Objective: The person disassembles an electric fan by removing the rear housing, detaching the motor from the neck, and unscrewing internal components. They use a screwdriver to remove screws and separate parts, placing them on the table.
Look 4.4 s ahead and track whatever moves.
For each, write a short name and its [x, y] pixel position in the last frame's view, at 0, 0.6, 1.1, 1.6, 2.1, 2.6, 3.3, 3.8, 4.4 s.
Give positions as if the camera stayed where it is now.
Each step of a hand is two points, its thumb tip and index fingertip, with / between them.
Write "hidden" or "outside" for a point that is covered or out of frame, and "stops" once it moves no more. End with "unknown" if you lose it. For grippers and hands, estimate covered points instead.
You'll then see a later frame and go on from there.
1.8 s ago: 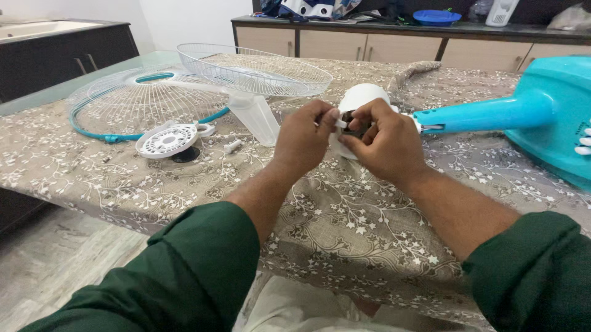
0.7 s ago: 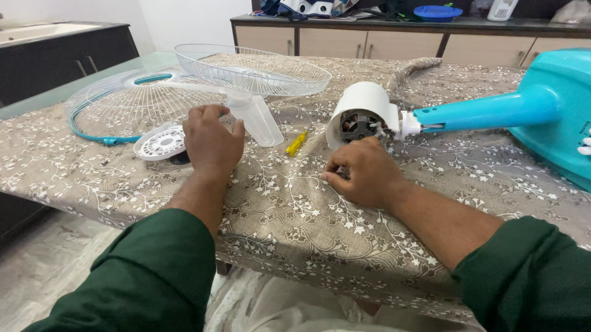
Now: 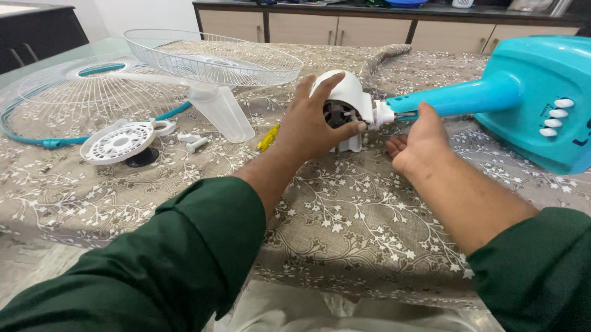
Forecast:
white motor housing: [344, 95] [341, 95] [346, 96] [351, 103] [322, 91] [312, 63] [334, 59] [345, 58] [342, 70]
turquoise fan base and neck: [508, 94] [507, 86] [516, 83] [516, 70] [522, 75] [531, 86] [542, 89] [539, 91] [520, 93]
metal fan motor: [340, 114] [334, 117] [340, 124] [352, 141] [356, 128] [359, 120] stops
left hand: [363, 131]/[340, 74] [323, 96]/[322, 79] [324, 94]/[309, 90] [333, 89]/[341, 98] [314, 78]/[297, 86] [307, 45]/[275, 54] [326, 47]/[302, 52] [347, 49]/[319, 75] [358, 118]/[325, 83]
right hand: [426, 103]/[412, 122] [416, 87]/[402, 93] [434, 81]/[410, 88] [440, 70]/[406, 80] [445, 71]/[421, 82] [450, 76]/[430, 85] [460, 79]/[421, 90] [427, 80]/[402, 92] [422, 83]/[394, 95]

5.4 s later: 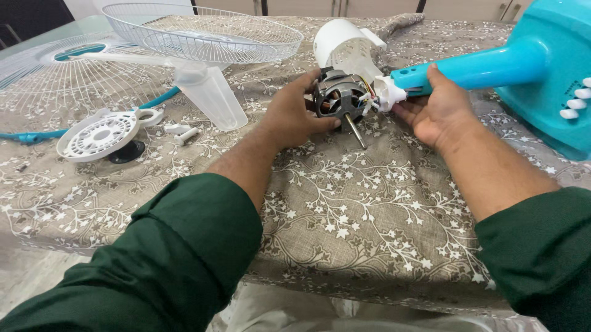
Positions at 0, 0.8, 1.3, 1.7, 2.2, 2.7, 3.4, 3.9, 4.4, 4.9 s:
metal fan motor: [340, 97] [337, 101] [332, 103] [344, 112] [344, 112] [337, 98] [328, 95] [325, 111] [329, 126] [337, 122]
yellow screwdriver: hidden hidden [244, 139] [347, 81] [469, 72] [463, 83] [459, 76] [454, 83] [446, 30] [404, 31]
left hand: [337, 126]/[315, 69] [274, 123]/[266, 105] [253, 114]/[243, 111] [308, 73]/[314, 80] [373, 75]/[339, 69] [348, 123]/[313, 65] [339, 111]/[289, 69] [343, 117]/[287, 75] [380, 79]/[371, 65] [380, 92]/[370, 91]
right hand: [433, 65]/[411, 73] [395, 85]/[391, 89] [414, 84]/[408, 92] [374, 95]/[386, 77] [486, 48]/[470, 64] [494, 65]/[479, 69] [495, 52]/[460, 64] [503, 53]/[458, 73] outside/[449, 11] [396, 24]/[397, 20]

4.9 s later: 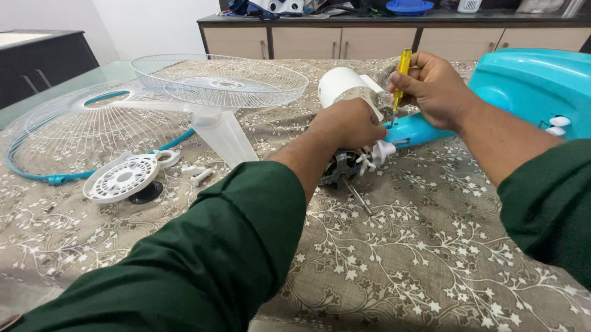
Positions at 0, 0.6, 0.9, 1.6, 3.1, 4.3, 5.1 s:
yellow screwdriver: [401, 83] [401, 84] [401, 83] [394, 83] [391, 87] [387, 91] [385, 89]
left hand: [381, 135]/[372, 134] [382, 138]/[374, 135] [382, 138]/[373, 135] [380, 137]/[373, 133] [395, 84]/[395, 79] [399, 82]/[385, 84] [396, 78]/[383, 78]
right hand: [393, 76]/[394, 71] [393, 79]/[402, 74] [392, 79]/[402, 70] [385, 86]/[393, 80] [391, 105]/[386, 104] [390, 113]/[387, 112] [391, 111]/[386, 112]

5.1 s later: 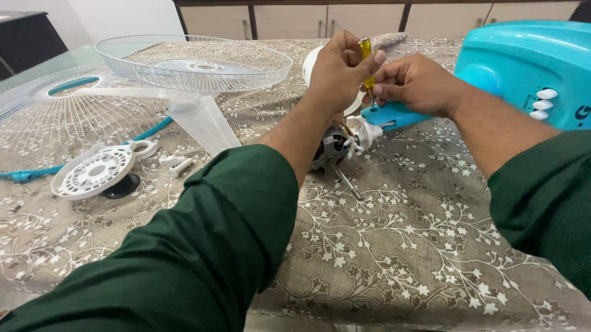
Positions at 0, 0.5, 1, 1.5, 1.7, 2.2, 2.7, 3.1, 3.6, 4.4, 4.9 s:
yellow screwdriver: [368, 68] [374, 65] [374, 68] [373, 67] [367, 70] [353, 62] [354, 63] [355, 65] stops
left hand: [379, 56]/[366, 56] [373, 45]/[380, 37] [381, 45]/[384, 30] [387, 58]/[385, 45] [382, 68]/[370, 61] [367, 49]/[359, 54] [366, 51]/[344, 18] [362, 55]/[352, 36] [361, 54]/[349, 26] [364, 49]/[358, 25] [361, 45]/[355, 36]
right hand: [375, 92]/[370, 93] [374, 93]/[367, 96] [374, 98]/[365, 97] [375, 96]/[368, 97] [377, 95]/[376, 94] [419, 105]/[386, 110] [433, 99]/[368, 107] [438, 99]/[376, 105] [430, 95]/[378, 107] [410, 96]/[370, 106] [412, 97]/[372, 106]

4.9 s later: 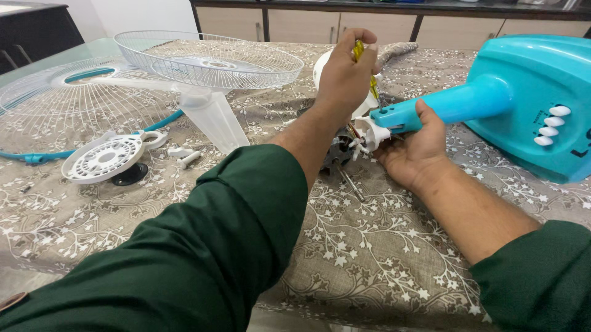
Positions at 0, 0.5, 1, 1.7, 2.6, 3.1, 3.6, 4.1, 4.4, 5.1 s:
left hand: [377, 49]/[371, 40] [376, 50]/[369, 34] [381, 54]/[367, 44] [374, 48]/[370, 29] [382, 51]/[372, 30] [373, 51]/[368, 29] [379, 50]/[374, 26] [372, 53]/[365, 30] [372, 55]/[361, 30] [373, 54]/[366, 21]
right hand: [423, 102]/[383, 109] [426, 101]/[384, 110] [437, 102]/[384, 123] [445, 105]/[380, 126] stops

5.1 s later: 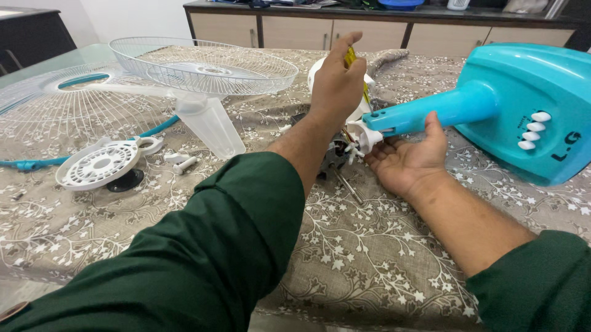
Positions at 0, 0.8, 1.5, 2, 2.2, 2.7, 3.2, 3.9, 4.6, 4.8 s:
turquoise fan base and neck: [486, 103] [485, 100] [488, 98] [499, 97] [498, 99] [496, 101] [499, 106] [464, 120] stops
yellow screwdriver: [358, 76] [354, 74] [355, 86] [346, 98] [341, 94] [329, 84] [314, 71] [154, 152] [197, 161] [237, 173]
left hand: [363, 59]/[357, 27] [359, 63]/[351, 42] [339, 59]/[326, 51] [347, 50]/[342, 41] [391, 74]/[376, 59] [370, 109]/[367, 108] [322, 76]/[311, 69] [166, 169]/[163, 161] [218, 169]/[208, 166] [248, 184]/[243, 178]
right hand: [436, 108]/[374, 126] [418, 120]/[394, 132] [417, 104]/[389, 134] [425, 103]/[405, 139] [421, 106]/[402, 139] [415, 105]/[394, 137] [401, 120]/[398, 126] [302, 153]/[283, 138] [278, 129]/[244, 158] [275, 127]/[240, 152]

